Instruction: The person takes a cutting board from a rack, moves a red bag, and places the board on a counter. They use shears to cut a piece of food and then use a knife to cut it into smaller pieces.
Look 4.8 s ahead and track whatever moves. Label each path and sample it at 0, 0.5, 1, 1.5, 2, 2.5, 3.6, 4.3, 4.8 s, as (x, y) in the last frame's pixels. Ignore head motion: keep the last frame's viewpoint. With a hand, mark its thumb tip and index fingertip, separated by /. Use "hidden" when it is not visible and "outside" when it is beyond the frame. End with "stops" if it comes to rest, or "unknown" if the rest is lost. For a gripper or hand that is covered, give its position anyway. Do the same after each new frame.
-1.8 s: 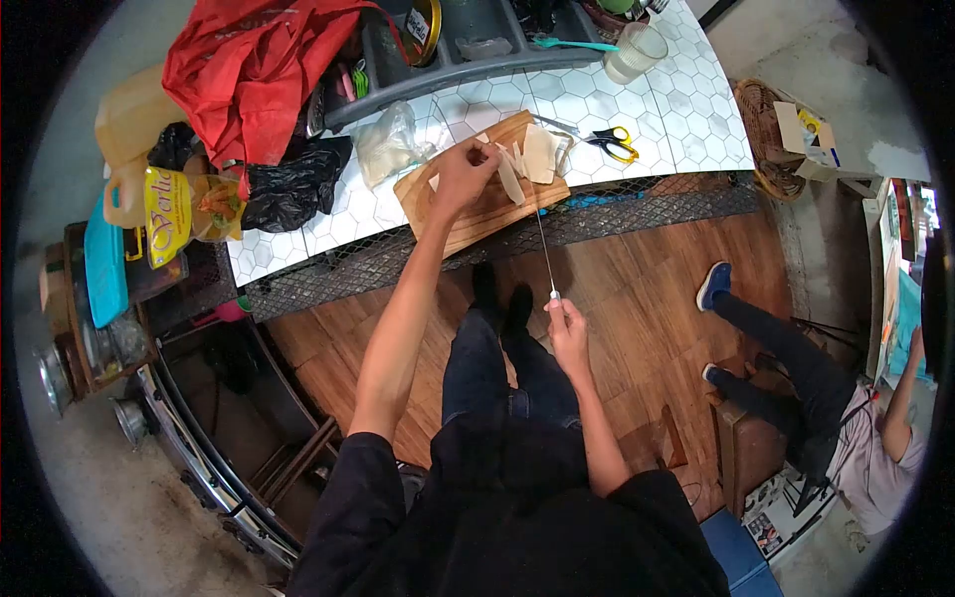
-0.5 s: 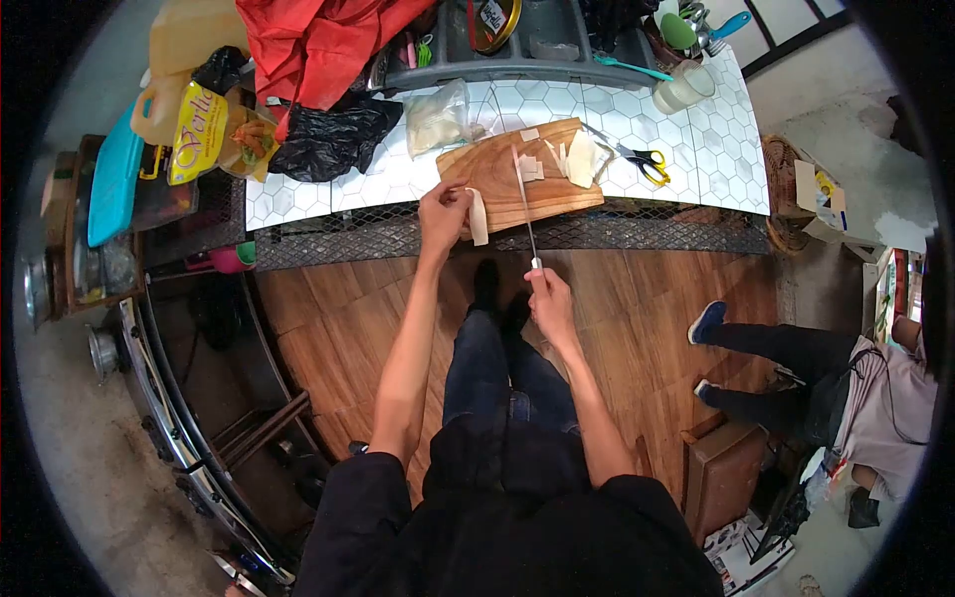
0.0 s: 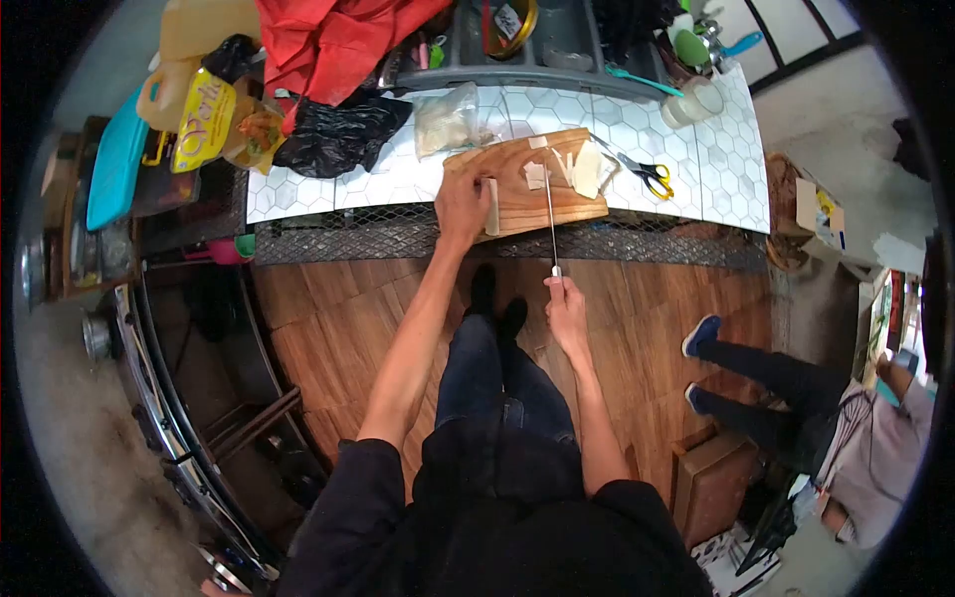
long kitchen knife: (552, 227) (528, 233) (532, 223) (511, 232) (508, 229) (509, 226) (511, 223) (499, 236) (501, 234)
long pale food strip: (491, 207) (491, 204) (487, 196) (483, 191) (481, 191) (479, 192) (472, 194) (466, 195) (465, 196)
left hand: (488, 181)/(483, 172) (499, 209)/(480, 191) (493, 200)/(489, 186) (490, 191)/(486, 182) (491, 190)/(484, 182) (490, 189)/(484, 182) (475, 198)/(469, 186) (477, 193)/(468, 183) (480, 190)/(469, 180)
right hand: (556, 278)/(549, 284) (541, 283)/(536, 290) (542, 276)/(533, 284) (525, 282)/(517, 290) (523, 275)/(522, 284) (520, 267)/(521, 280) (526, 274)/(524, 288) (515, 283)/(516, 295) (516, 280)/(519, 301)

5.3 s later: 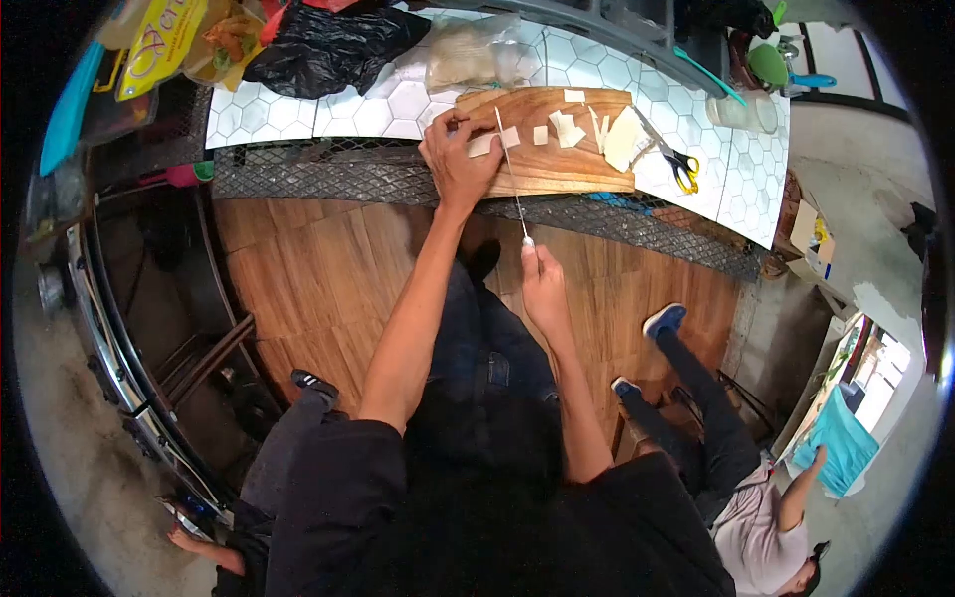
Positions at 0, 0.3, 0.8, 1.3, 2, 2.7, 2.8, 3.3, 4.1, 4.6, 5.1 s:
long kitchen knife: (515, 191) (517, 204) (549, 185) (551, 201) (673, 223) (608, 198) (615, 199) (664, 214) (616, 214) (581, 178) (566, 177)
wooden cutting board: (545, 142) (545, 142) (545, 142) (545, 142) (558, 129) (566, 124) (568, 125) (600, 144) (611, 152) stops
long pale food strip: (485, 145) (481, 146) (491, 142) (495, 131) (495, 131) (495, 131) (495, 131) (495, 131) (583, 139) (578, 136) (574, 133)
left hand: (499, 141)/(486, 126) (497, 142)/(487, 134) (504, 140)/(485, 124) (526, 195)/(501, 131) (545, 186)/(566, 139) (544, 164)/(545, 91) (536, 161)/(539, 88) (579, 160)/(580, 98) (578, 149)/(571, 126) (569, 131)/(561, 122) (567, 131)/(559, 120)
right hand: (528, 246)/(526, 261) (531, 254)/(526, 267) (556, 242)/(547, 258) (553, 258)/(538, 274) (635, 257)/(626, 272) (578, 243)/(569, 254) (585, 247)/(575, 259) (625, 256)/(614, 264) (619, 245)/(603, 250) (585, 236)/(568, 247) (564, 235)/(549, 249)

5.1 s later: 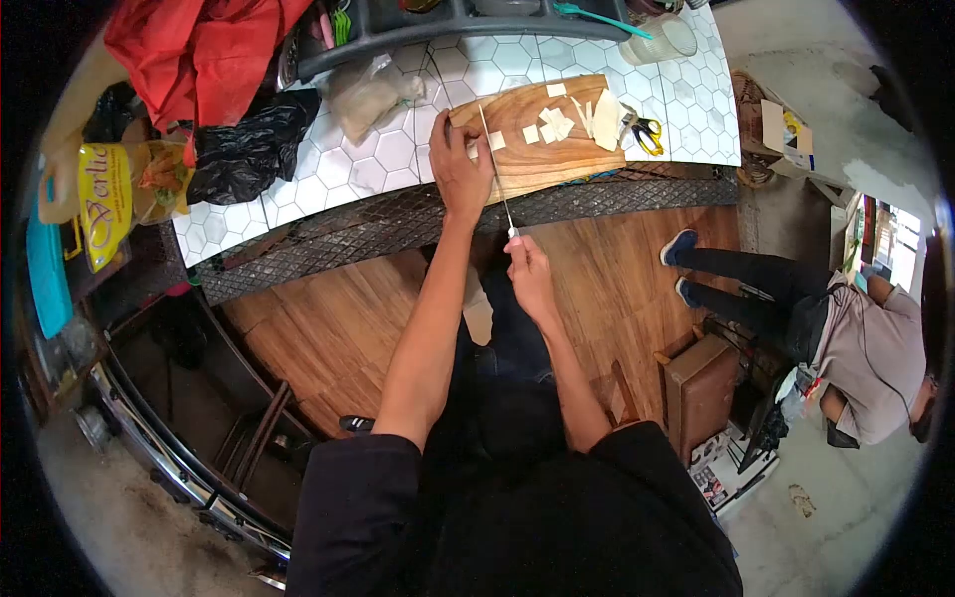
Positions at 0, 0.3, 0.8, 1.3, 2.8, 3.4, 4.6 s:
long kitchen knife: (498, 182) (498, 173) (500, 168) (540, 177) (508, 175) (557, 192) (611, 206)
left hand: (481, 140)/(470, 133) (484, 141)/(472, 132) (482, 136)/(470, 127) (483, 150)/(466, 144) (488, 146)/(475, 141) (507, 142)/(492, 136) (584, 123)/(592, 102)
right hand: (514, 238)/(507, 254) (520, 225)/(520, 242) (521, 221)/(515, 240) (560, 231)/(548, 245) (529, 225)/(526, 244) (565, 249)/(550, 262) (609, 260)/(591, 268)

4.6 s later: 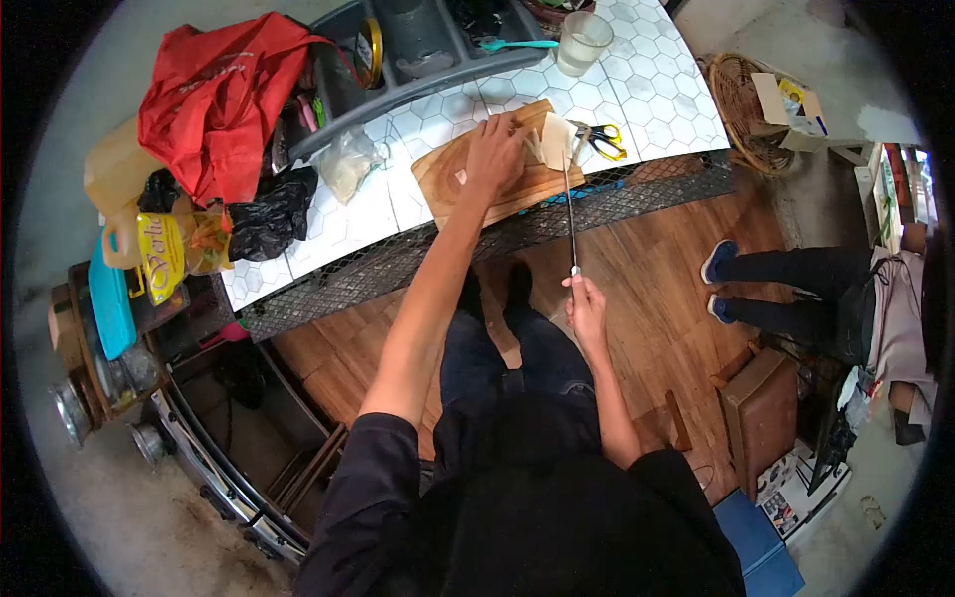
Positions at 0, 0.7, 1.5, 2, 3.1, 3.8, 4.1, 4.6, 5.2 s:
long kitchen knife: (570, 221) (567, 222) (545, 224) (551, 224) (593, 210) (581, 114) (532, 92) (513, 141) (506, 196)
wide pale food sheet: (557, 142) (557, 142) (557, 142) (557, 142) (543, 147) (518, 178) (502, 171) (412, 185) (403, 229)
left hand: (526, 148)/(527, 127) (498, 131)/(497, 122) (446, 155)/(442, 156) (452, 161)/(448, 158) (525, 126)/(528, 134) (479, 183)/(487, 174) (466, 172)/(471, 159) (406, 199)/(402, 190) (402, 233)/(392, 218)
right hand: (577, 275)/(563, 287) (576, 279)/(561, 290) (557, 277)/(545, 289) (561, 277)/(549, 287) (585, 259)/(573, 269) (531, 180)/(551, 168) (514, 171)/(529, 154) (516, 201)/(521, 212) (525, 245)/(521, 257)

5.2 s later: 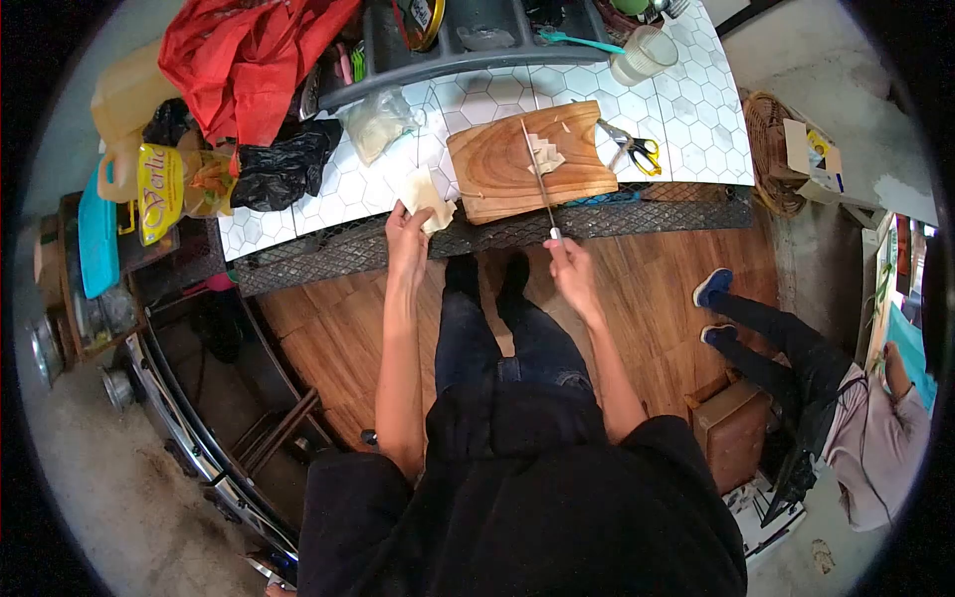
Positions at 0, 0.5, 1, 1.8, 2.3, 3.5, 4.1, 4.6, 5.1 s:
long kitchen knife: (542, 188) (551, 194) (539, 189) (564, 199) (542, 203) (546, 204) (541, 182) stops
wide pale food sheet: (428, 201) (427, 226) (453, 224) (474, 186) (480, 198) (476, 194) (484, 184) (486, 183) (477, 180)
thin pale food sliver: hidden hidden hidden hidden (487, 154) (512, 141) stops
left hand: (430, 206)/(421, 188) (419, 193)/(442, 215) (452, 192)/(461, 198) (472, 156)/(471, 161) (487, 163)/(473, 161) (487, 165)/(477, 160) (479, 179)/(465, 164) (484, 178)/(477, 173) (471, 175)/(462, 163)
right hand: (553, 241)/(544, 252) (565, 251)/(558, 258) (554, 245)/(544, 250) (566, 255)/(556, 262) (550, 258)/(540, 265) (550, 258)/(541, 263) (549, 238)/(539, 242) (542, 241)/(533, 244) (541, 235)/(534, 239)

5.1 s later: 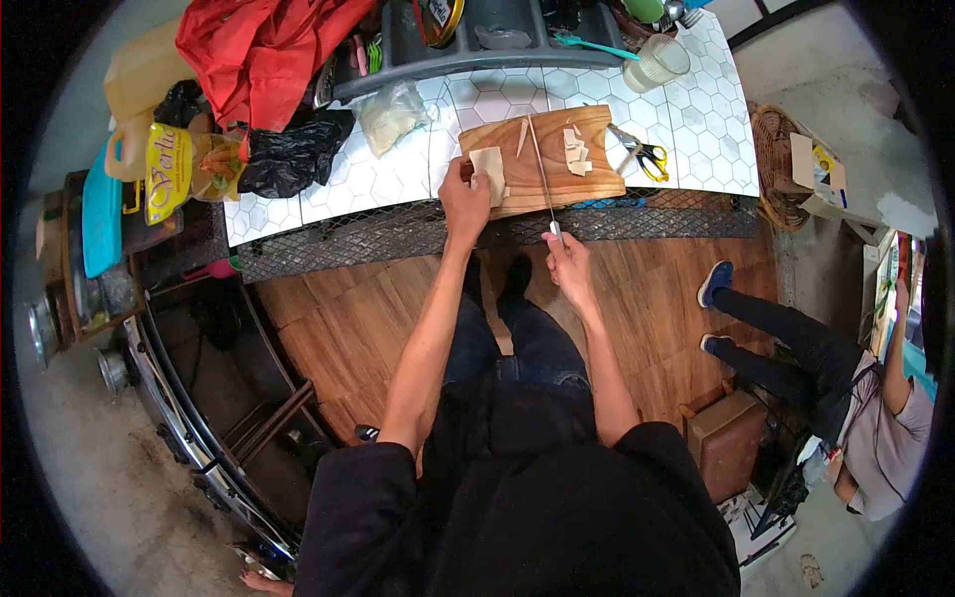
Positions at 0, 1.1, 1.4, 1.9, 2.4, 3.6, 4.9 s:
long kitchen knife: (543, 179) (560, 195) (561, 194) (557, 193) (546, 182) (539, 128) (514, 117)
wide pale food sheet: (488, 176) (489, 179) (489, 179) (489, 179) (486, 175) (515, 160) (507, 172)
thin pale food sliver: (522, 137) (495, 125) (488, 122) hidden hidden hidden hidden
left hand: (482, 171)/(474, 159) (502, 125)/(498, 120) (474, 111)/(475, 113) (416, 148)/(413, 158) (474, 185)/(468, 186) (509, 175)/(509, 174) (494, 172)/(492, 179)
right hand: (548, 234)/(541, 238) (563, 252)/(556, 265) (564, 252)/(557, 265) (559, 246)/(549, 250) (541, 235)/(547, 241) (519, 184)/(528, 177) (528, 185)/(534, 175)

